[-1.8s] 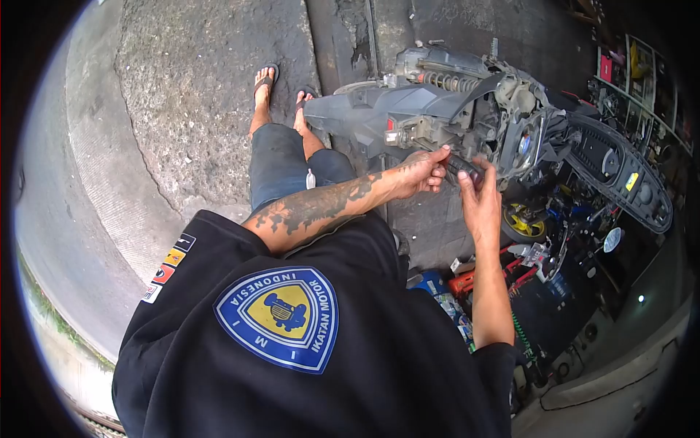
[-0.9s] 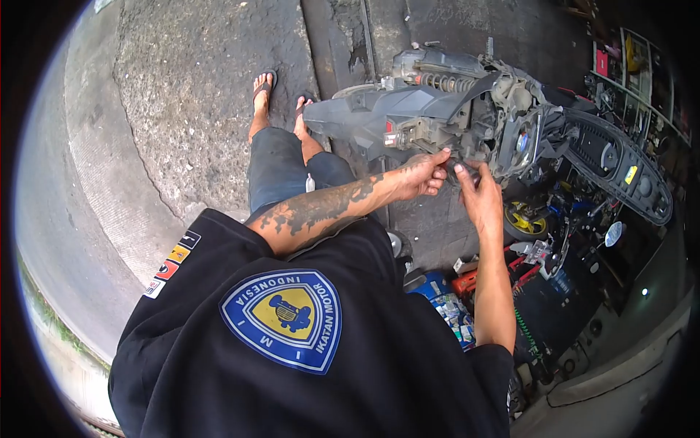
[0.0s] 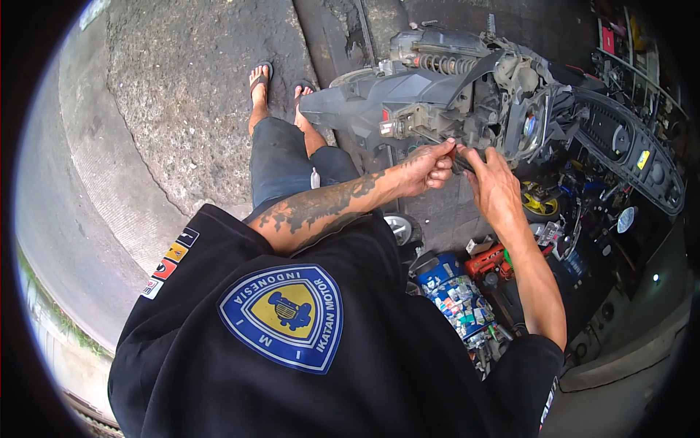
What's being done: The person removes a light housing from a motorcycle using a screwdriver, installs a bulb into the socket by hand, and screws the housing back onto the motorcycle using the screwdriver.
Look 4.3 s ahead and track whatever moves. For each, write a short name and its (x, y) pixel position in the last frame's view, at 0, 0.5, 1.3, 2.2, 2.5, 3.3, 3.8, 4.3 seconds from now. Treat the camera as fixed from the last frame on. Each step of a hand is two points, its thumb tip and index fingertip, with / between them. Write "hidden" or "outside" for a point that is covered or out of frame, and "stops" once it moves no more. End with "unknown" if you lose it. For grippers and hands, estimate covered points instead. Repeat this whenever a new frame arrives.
red and black screwdriver: (459, 160) (452, 157) hidden (465, 137) (456, 140) (461, 141) (480, 168) (473, 171)
left hand: (453, 138)/(451, 157) (449, 137)/(445, 157) (391, 112)/(381, 106) (396, 136)/(382, 121) (396, 137)/(383, 124) (394, 133)/(378, 121) (415, 137)/(434, 134) (413, 143)/(431, 132)
right hand: (465, 168)/(470, 146) (467, 174)/(454, 153) (498, 146)/(470, 156) (508, 164)/(494, 155) (497, 180)/(471, 169) (496, 179)/(492, 160) (494, 172)/(486, 166) (484, 173)/(473, 165)

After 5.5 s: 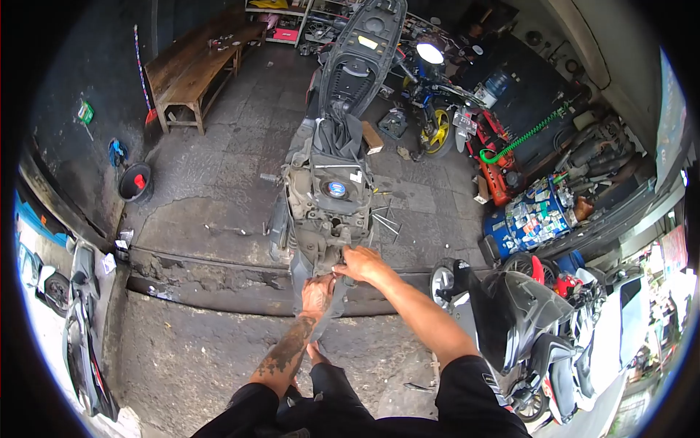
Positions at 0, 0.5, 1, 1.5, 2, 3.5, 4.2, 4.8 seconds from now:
red and black screwdriver: (341, 263) (330, 274) (337, 273) (338, 272) (336, 275) (332, 277) (362, 264) (333, 276)
left hand: (334, 282)/(332, 281) (331, 296)/(352, 296) (327, 273)/(340, 275) (326, 269)/(339, 272) (325, 271)/(339, 271) (327, 287)/(326, 289) (327, 280)/(325, 279) (312, 302)/(318, 306)
right hand: (335, 269)/(351, 255) (345, 271)/(332, 259) (342, 272)/(341, 262) (343, 275)/(336, 264) (341, 279)/(327, 270) (345, 270)/(330, 267) (379, 260)/(369, 252) (346, 271)/(334, 266)

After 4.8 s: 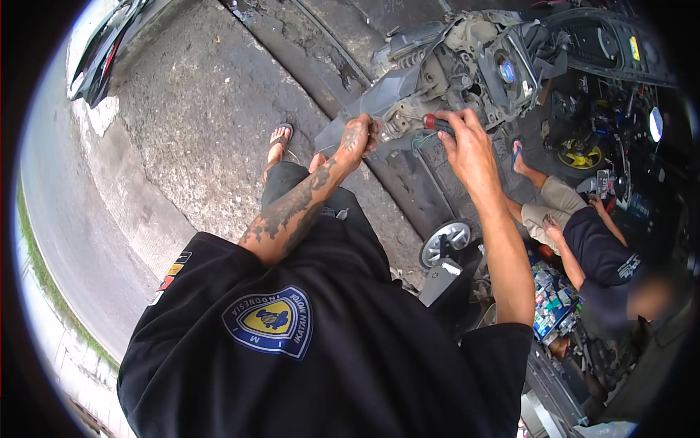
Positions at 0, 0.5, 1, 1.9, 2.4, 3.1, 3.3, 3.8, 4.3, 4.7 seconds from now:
red and black screwdriver: (430, 122) (418, 123) (435, 137) (419, 117) (421, 124) (417, 119) (426, 123) (426, 124) (423, 124) (419, 126)
left hand: (372, 120)/(373, 129) (407, 121)/(421, 145) (420, 108)/(422, 137) (410, 98)/(416, 121) (415, 112)/(419, 121) stops
right hand: (446, 133)/(442, 115) (435, 130)/(437, 122) (437, 121)/(452, 122) (418, 116)/(423, 111) (430, 139)/(414, 107) (411, 113)/(427, 110) (426, 127)/(429, 114) (424, 130)/(434, 130) (426, 128)/(436, 126) (418, 136)/(413, 108)

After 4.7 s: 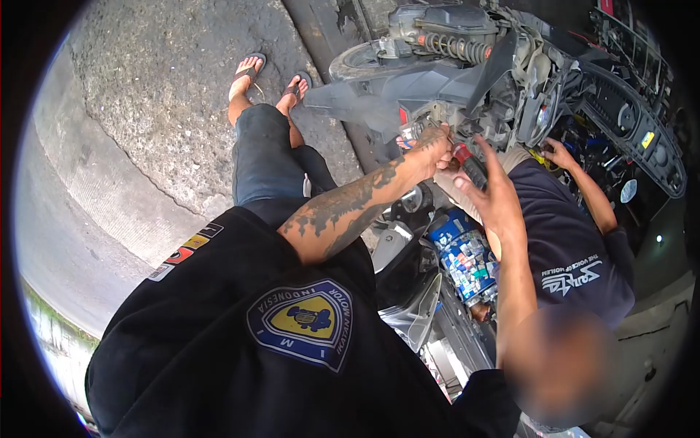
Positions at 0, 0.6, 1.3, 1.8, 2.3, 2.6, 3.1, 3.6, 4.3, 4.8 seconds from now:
red and black screwdriver: (462, 153) (467, 149) (465, 146) (466, 147) (467, 143) (467, 151) (464, 155) (467, 149) (470, 149) (486, 164)
grey light housing with bulb socket: (413, 131) (413, 131) (413, 131) (413, 131) (413, 131) (413, 131) (413, 131) (413, 131) (422, 127) (428, 124)
left hand: (447, 121)/(453, 137) (447, 119)/(454, 131) (444, 118)/(453, 130) (443, 115)/(451, 130) (457, 121)/(463, 140) (453, 124)/(458, 140) (449, 125)/(454, 140) (448, 121)/(455, 134) (438, 112)/(420, 117) (430, 126)/(402, 115)
right hand: (466, 177)/(472, 145) (484, 163)/(496, 141) (482, 170)/(492, 166) (488, 161)/(497, 159) (483, 168)/(494, 163) (484, 174)/(490, 142) (481, 172)/(491, 161) (478, 185)/(492, 171) (482, 170)/(486, 155) (494, 180)/(514, 175)

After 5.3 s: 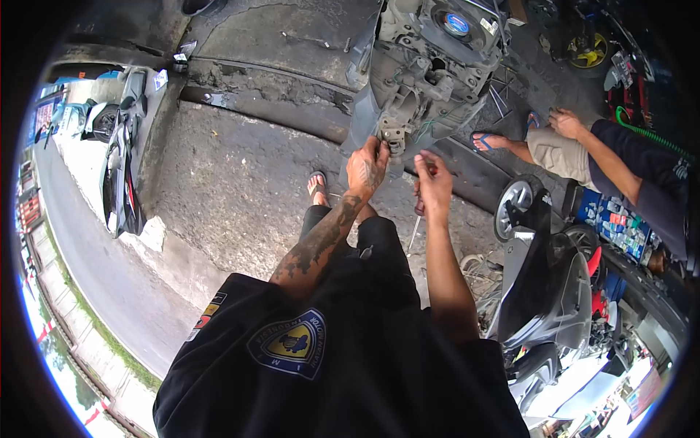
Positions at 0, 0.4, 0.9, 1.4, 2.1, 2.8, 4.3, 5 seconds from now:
red and black screwdriver: (420, 207) (400, 200) (416, 228) (449, 204) (403, 249) (410, 249) (409, 247) (414, 224)
grey light housing with bulb socket: (394, 142) (395, 142) (407, 170) (397, 195) (372, 263) (383, 265) (385, 258) (388, 247)
left hand: (387, 143)/(379, 149) (380, 132)/(372, 138) (395, 148)/(392, 156) (391, 162)/(387, 171) (372, 231)/(366, 233) (387, 222)/(397, 227) (383, 233)/(387, 227) (372, 218)/(384, 225)
right hand: (419, 156)/(422, 154) (399, 148)/(400, 149) (408, 184)/(409, 179) (434, 195)/(431, 182) (391, 259)/(386, 243) (395, 259)/(396, 247) (398, 252)/(396, 243) (392, 232)/(394, 226)

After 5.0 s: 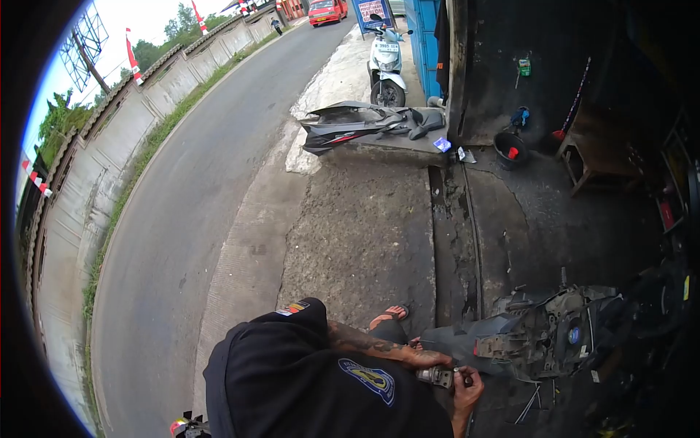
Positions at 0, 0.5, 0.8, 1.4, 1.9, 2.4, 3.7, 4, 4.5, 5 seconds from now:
red and black screwdriver: (467, 381) (463, 382) (464, 379) (470, 378) (515, 399) (593, 389) (637, 364) (633, 357) (628, 349) hidden
grey light housing with bulb socket: (437, 377) (435, 379) (436, 377) (496, 336) (512, 377) (572, 373) (658, 293) (653, 291) (653, 289) (631, 297)
left hand: (448, 359)/(445, 369) (450, 363)/(451, 374) (455, 365)/(450, 371) (497, 311)/(502, 321) (509, 344)/(510, 356) (593, 330)/(580, 388) (659, 249)/(671, 290) (657, 244)/(667, 289) (660, 245)/(658, 286) (643, 277)/(628, 306)
right hand: (456, 372)/(459, 372) (455, 374)/(458, 372) (454, 370)/(459, 367) (486, 353)/(497, 345) (536, 385)/(531, 372) (603, 366)/(596, 352) (651, 328)/(672, 311) (644, 326)/(664, 310) (644, 322)/(657, 315) (624, 312)/(637, 311)

